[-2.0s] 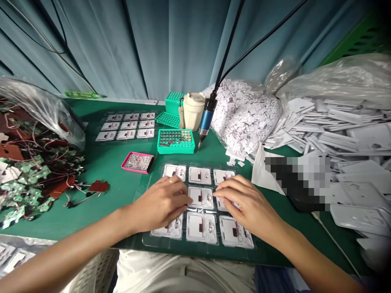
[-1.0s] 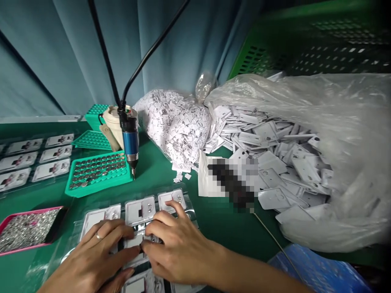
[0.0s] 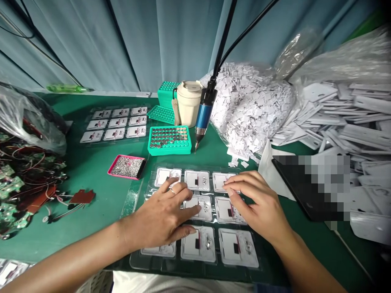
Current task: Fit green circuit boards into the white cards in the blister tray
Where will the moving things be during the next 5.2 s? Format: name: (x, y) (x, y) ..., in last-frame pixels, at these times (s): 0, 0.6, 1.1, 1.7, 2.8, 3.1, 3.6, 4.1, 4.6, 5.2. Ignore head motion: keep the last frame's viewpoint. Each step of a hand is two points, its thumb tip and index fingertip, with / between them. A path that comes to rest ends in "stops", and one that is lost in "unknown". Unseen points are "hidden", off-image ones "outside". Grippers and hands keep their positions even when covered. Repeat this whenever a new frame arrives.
left hand: (194, 228)/(203, 208) (141, 174)/(155, 174) (154, 186)/(171, 182) (152, 190)/(169, 185) (159, 236)/(156, 241) (155, 232)/(155, 239) (156, 232)/(155, 239) (154, 233)/(154, 239) (153, 235)/(152, 242) (156, 235)/(155, 240)
right hand: (230, 190)/(225, 191) (233, 186)/(224, 180) (200, 189)/(193, 185) (179, 179)/(170, 177) (169, 269)/(163, 273) (168, 269)/(163, 271) (175, 264)/(169, 267) (182, 266)/(176, 269) (168, 255)/(163, 256) (167, 252)/(165, 255)

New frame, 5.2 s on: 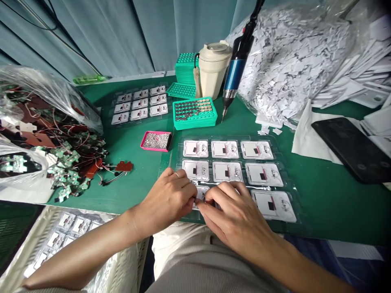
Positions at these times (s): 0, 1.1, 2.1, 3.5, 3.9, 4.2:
left hand: (193, 193)/(191, 197) (188, 192)/(189, 197) (198, 221)/(199, 199) (209, 215)/(216, 188) (209, 219)/(212, 188) (211, 219)/(211, 185)
right hand: (205, 205)/(203, 208) (209, 206)/(205, 210) (289, 209)/(277, 201) (276, 232)/(282, 199) (273, 211)/(268, 175) (270, 172)/(260, 152)

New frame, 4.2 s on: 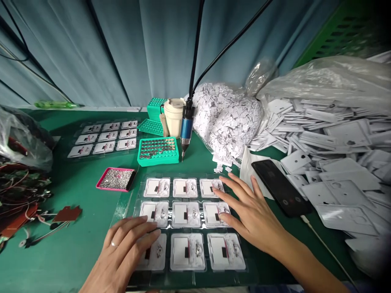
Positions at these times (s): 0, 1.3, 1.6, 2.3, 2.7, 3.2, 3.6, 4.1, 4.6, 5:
green and brown circuit board with wire: hidden hidden outside (65, 232) (120, 269) (125, 274) (119, 279) outside outside (135, 255)
left hand: (158, 283)/(161, 236) (51, 241)/(70, 223) (12, 233)/(24, 225) (77, 223)/(95, 218) (138, 267)/(141, 239) (103, 222)/(141, 233) (121, 257)/(131, 259) outside outside (126, 267)/(139, 259)

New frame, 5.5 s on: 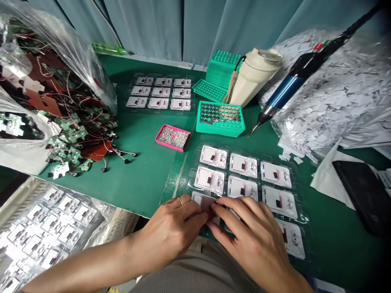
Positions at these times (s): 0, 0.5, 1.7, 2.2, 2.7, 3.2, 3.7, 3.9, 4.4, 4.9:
green and brown circuit board with wire: hidden hidden hidden hidden (117, 175) (163, 200) (183, 228) (180, 216) (187, 217) (207, 198)
green and brown circuit board with wire: hidden hidden hidden hidden (122, 180) (179, 204) (197, 213) (199, 212) (208, 217) (220, 200)
green notched circuit board: hidden hidden hidden hidden (128, 162) (118, 168) stops
left hand: (200, 220)/(207, 220) (198, 222)/(208, 222) (182, 210)/(188, 192) (84, 150)/(94, 153) (92, 164)/(100, 189) (73, 186)/(81, 167) (193, 221)/(195, 220) (200, 212)/(190, 218) (205, 212)/(206, 219) (197, 204)/(205, 203)

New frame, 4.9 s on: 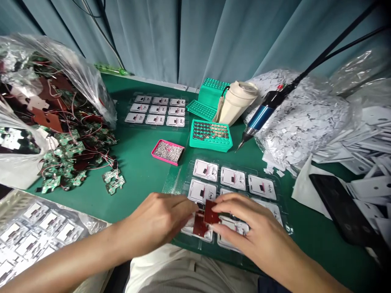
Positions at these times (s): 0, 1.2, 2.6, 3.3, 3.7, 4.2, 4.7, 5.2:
green and brown circuit board with wire: (199, 211) (201, 197) (207, 196) (206, 195) (206, 190) stops
green and brown circuit board with wire: (211, 212) (207, 193) (218, 187) (225, 183) (219, 182) (209, 168) stops
left hand: (190, 217)/(198, 216) (191, 201)/(200, 203) (209, 183)/(212, 184) (207, 184)/(210, 171) (209, 192)/(213, 178) (202, 171)/(200, 176) (199, 173)/(199, 177) (202, 176)/(206, 174)
right hand: (217, 223)/(213, 217) (208, 198)/(205, 194) (220, 189)/(217, 188) (230, 190)/(227, 187) (225, 190)/(222, 188) (214, 174)/(208, 173) (212, 174)/(209, 171) (210, 175)/(210, 173)

